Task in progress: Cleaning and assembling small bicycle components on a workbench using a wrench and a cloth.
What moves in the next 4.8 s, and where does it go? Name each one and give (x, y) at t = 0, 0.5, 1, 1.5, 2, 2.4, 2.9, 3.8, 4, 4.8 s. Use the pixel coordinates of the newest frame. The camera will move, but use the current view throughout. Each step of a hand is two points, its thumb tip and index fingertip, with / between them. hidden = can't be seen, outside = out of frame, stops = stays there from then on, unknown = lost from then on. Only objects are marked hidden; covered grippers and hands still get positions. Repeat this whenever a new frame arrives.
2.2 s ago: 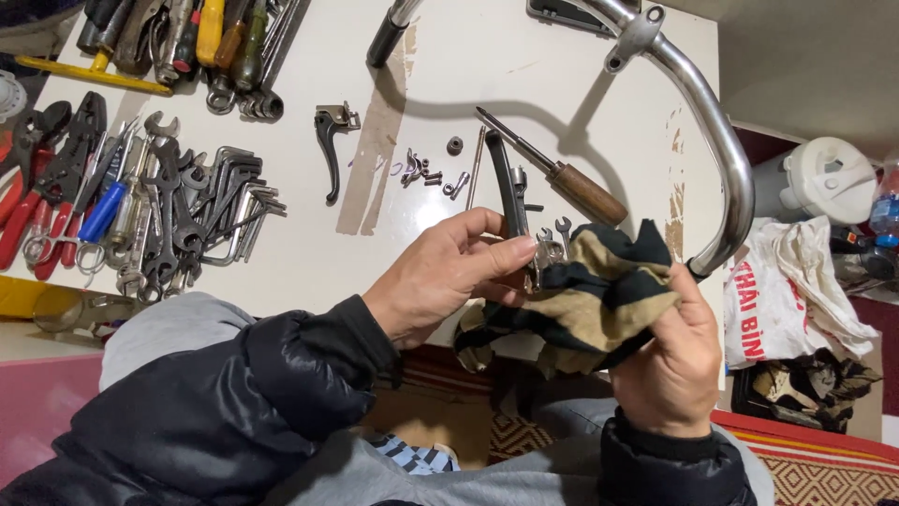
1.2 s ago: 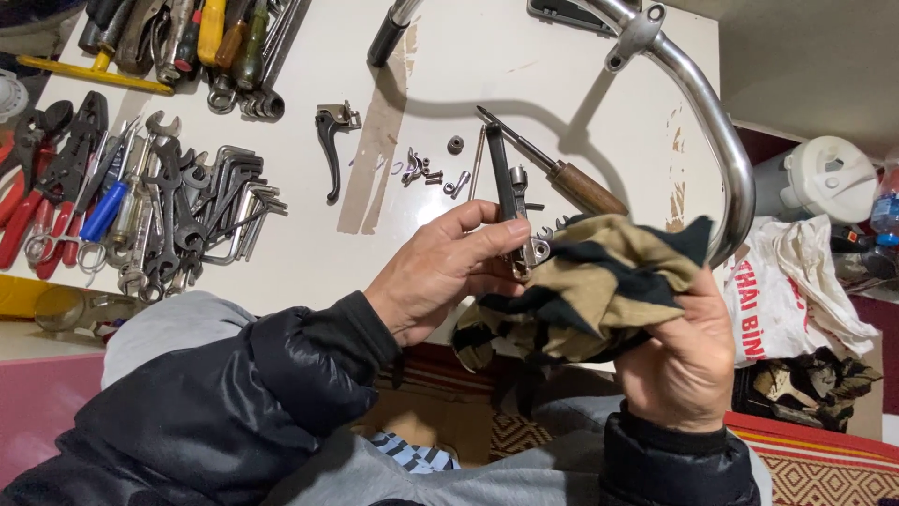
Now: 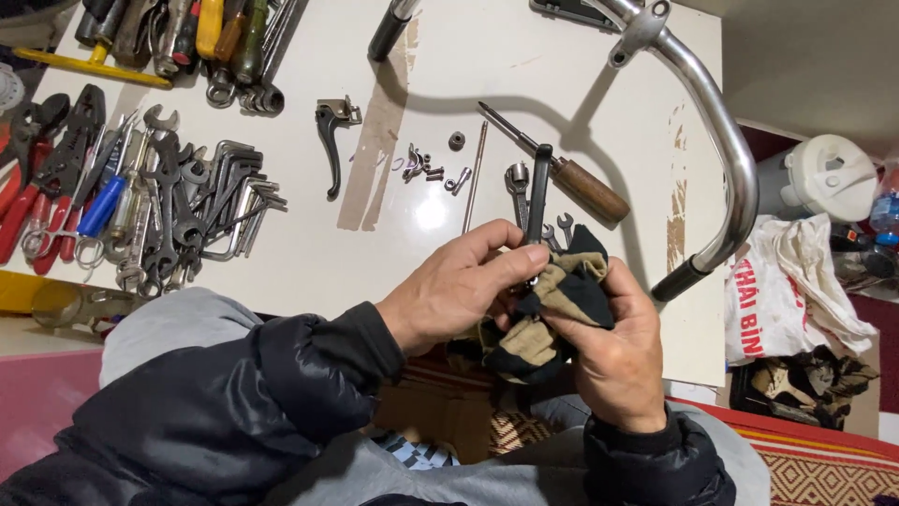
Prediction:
black brake lever with metal bracket: (535, 229) (540, 237) (543, 245) (562, 257) (552, 241) (558, 243) (538, 224) (539, 227) (555, 236) (524, 242)
black and tan striped cloth: (555, 312) (554, 317) (563, 312) (584, 295) (573, 292) (577, 296) (595, 277) (569, 287) (580, 283) (584, 278)
left hand: (546, 249)/(529, 272) (553, 275)/(535, 267) (560, 293)/(531, 281) (571, 310)/(563, 271) (562, 290)/(553, 260) (566, 288)/(556, 263) (553, 259)/(538, 253) (555, 266)/(556, 243) (567, 292)/(553, 255) (557, 284)/(552, 260)
right hand: (544, 306)/(557, 275) (555, 294)/(571, 269) (562, 288)/(568, 267) (576, 288)/(588, 268) (565, 295)/(568, 264) (567, 293)/(574, 282) (603, 270)/(620, 246) (560, 297)/(568, 264) (570, 291)/(578, 275) (570, 278)/(599, 257)

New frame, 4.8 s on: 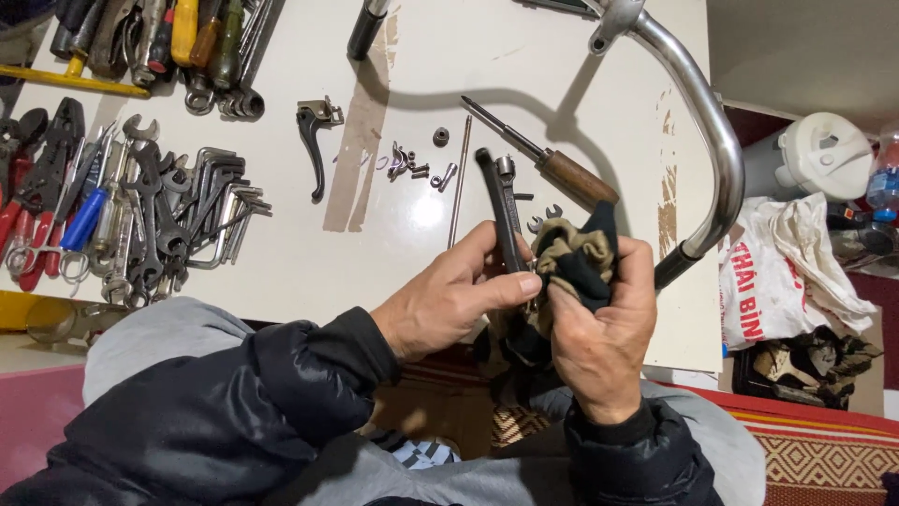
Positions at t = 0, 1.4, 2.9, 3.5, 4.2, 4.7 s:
black brake lever with metal bracket: (506, 236) (491, 247) (471, 301) (482, 309) (488, 315) (492, 312)
black and tan striped cloth: (569, 270) (548, 268) (520, 262) (538, 261) stops
left hand: (539, 277)/(536, 253) (539, 297)/(525, 252) (500, 237)/(516, 257) (510, 239)/(518, 283) (517, 241)/(522, 288) (513, 234)/(520, 286)
right hand: (555, 270)/(582, 248) (547, 269)/(560, 249) (515, 280)/(524, 236) (489, 247)/(515, 217) (521, 266)/(529, 249) (501, 261)/(512, 235)

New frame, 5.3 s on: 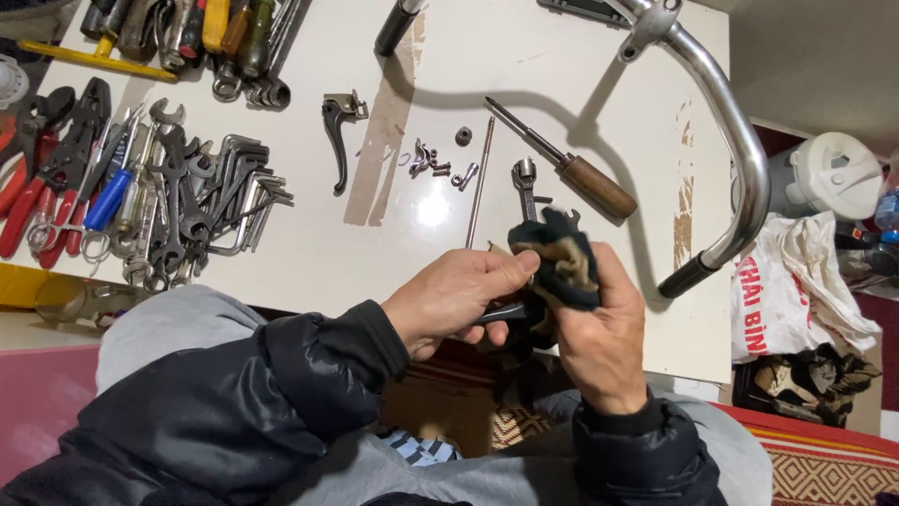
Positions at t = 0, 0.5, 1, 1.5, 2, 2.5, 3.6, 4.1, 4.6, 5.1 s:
black brake lever with metal bracket: (506, 311) (505, 312) (527, 286) (536, 284) (541, 285) (535, 270) (536, 280) (542, 292) (527, 249) (535, 292)
black and tan striped cloth: (556, 270) (553, 276) (593, 272) (594, 272) (603, 270) (588, 274) (583, 278) (584, 272) (613, 271) (583, 272)
left hand: (543, 247)/(536, 286) (543, 240)/(540, 289) (529, 230)/(540, 264) (539, 234)/(537, 269) (543, 239)/(538, 273) (538, 239)/(518, 268) (527, 233)/(538, 267) (546, 252)/(539, 284) (549, 264)/(548, 256) (552, 317)/(554, 287)
right hand: (542, 272)/(550, 259) (538, 278)/(548, 268) (615, 238)/(626, 218) (572, 259)/(586, 238) (607, 258)/(599, 247) (583, 276)/(602, 226) (567, 284)/(587, 237) (567, 275)/(594, 247) (630, 265)/(660, 227) (567, 269)/(579, 242)

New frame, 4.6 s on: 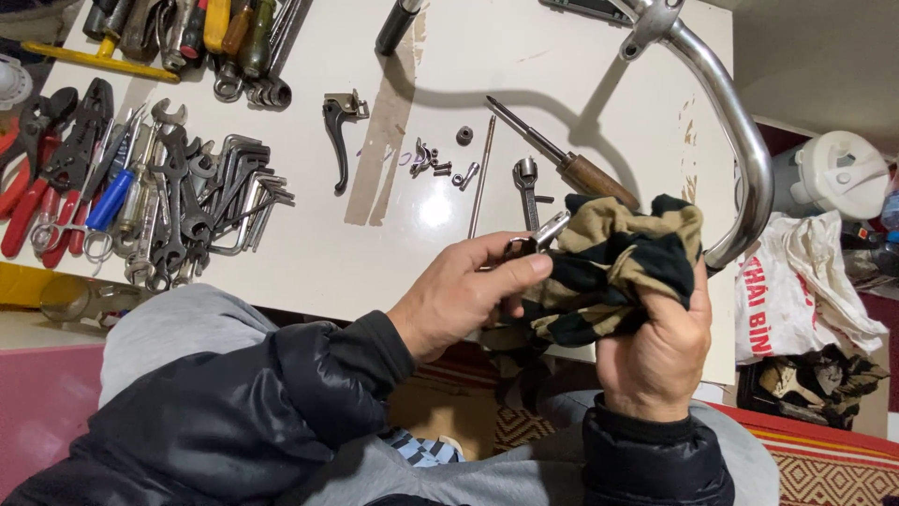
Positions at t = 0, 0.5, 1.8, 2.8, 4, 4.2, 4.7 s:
black brake lever with metal bracket: (525, 247) (533, 291) (542, 299) (508, 271) (526, 273) (530, 257) (558, 287)
black and tan striped cloth: (611, 270) (581, 270) (599, 274) (576, 281) (580, 263) (654, 236) (616, 241)
left hand: (546, 262)/(546, 255) (550, 316)/(552, 286) (542, 272)/(550, 274) (523, 283)/(514, 248) (527, 258)/(527, 254) (527, 235)/(533, 232) (565, 256)/(573, 242)
right hand: (628, 264)/(659, 225) (565, 268)/(577, 241) (596, 269)/(615, 235) (560, 282)/(574, 238) (572, 253)/(592, 223) (693, 195)/(741, 145) (640, 254)/(629, 188)

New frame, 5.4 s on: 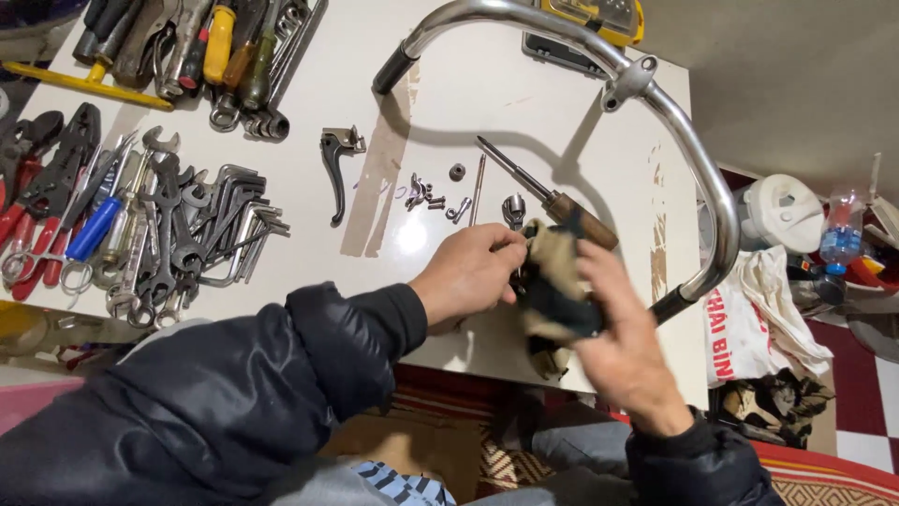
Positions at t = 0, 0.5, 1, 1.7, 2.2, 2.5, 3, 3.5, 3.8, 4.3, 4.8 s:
black brake lever with metal bracket: (517, 278) (454, 330) (454, 336) (455, 345) (532, 268) (459, 333) (454, 330) (478, 354) (465, 337) (514, 268) (517, 268)
black and tan striped cloth: (559, 288) (531, 276) (541, 278) (548, 284) (568, 280) (547, 283) (546, 279) (547, 290) (544, 297) (556, 282) (554, 277)
left hand: (520, 253)/(518, 251) (514, 251)/(520, 262) (521, 242)/(524, 229) (525, 253)/(527, 260) (527, 241)/(520, 253) (522, 242)/(512, 254) (526, 231)/(513, 241) (534, 252)/(524, 262) (533, 246)/(520, 260) (521, 287)/(523, 255) (531, 297)/(541, 253)
right hand: (557, 325)/(559, 272) (526, 291)/(530, 267) (552, 273)/(550, 256) (556, 282)/(558, 257) (600, 247)/(604, 233) (543, 284)/(543, 246) (565, 270)/(551, 238) (554, 263)/(563, 246) (549, 283)/(548, 271) (552, 280)/(558, 266) (561, 279)/(562, 267)

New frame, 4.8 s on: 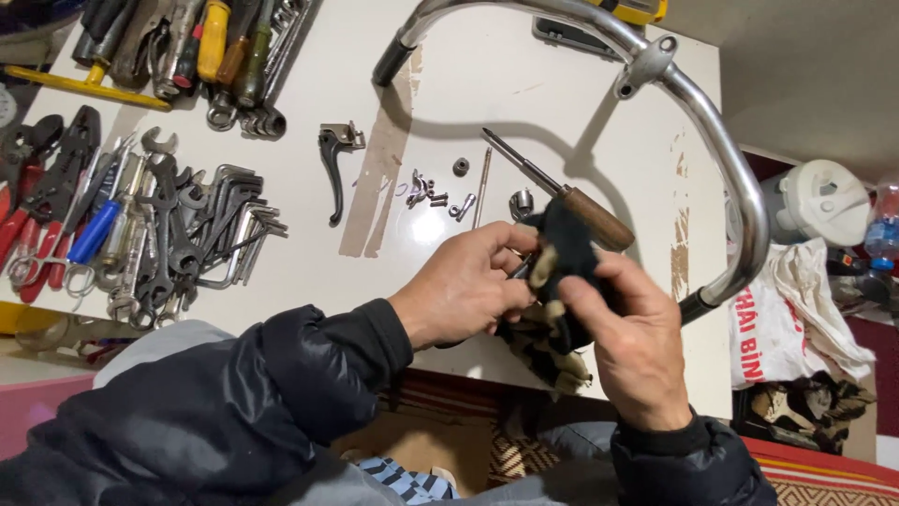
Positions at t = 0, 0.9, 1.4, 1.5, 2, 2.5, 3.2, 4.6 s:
black brake lever with metal bracket: (520, 271) (520, 289) (514, 292) (521, 293) (514, 274) (528, 271) (512, 259) (541, 267)
black and tan striped cloth: (559, 281) (551, 297) (547, 299) (551, 296) (549, 298) (569, 270) (571, 270) (602, 271)
left hand: (534, 303)/(547, 254) (538, 303)/(542, 281) (530, 302)/(536, 269) (533, 311)/(544, 283) (525, 294)/(518, 256) (532, 282)/(523, 249) (514, 219)/(519, 239) (549, 296)/(553, 248)
right hand: (567, 283)/(568, 270) (552, 276)/(551, 268) (542, 285)/(551, 275) (541, 276)/(549, 267) (555, 297)/(564, 278) (595, 262)/(605, 240) (593, 265)/(589, 215) (634, 265)/(649, 243)

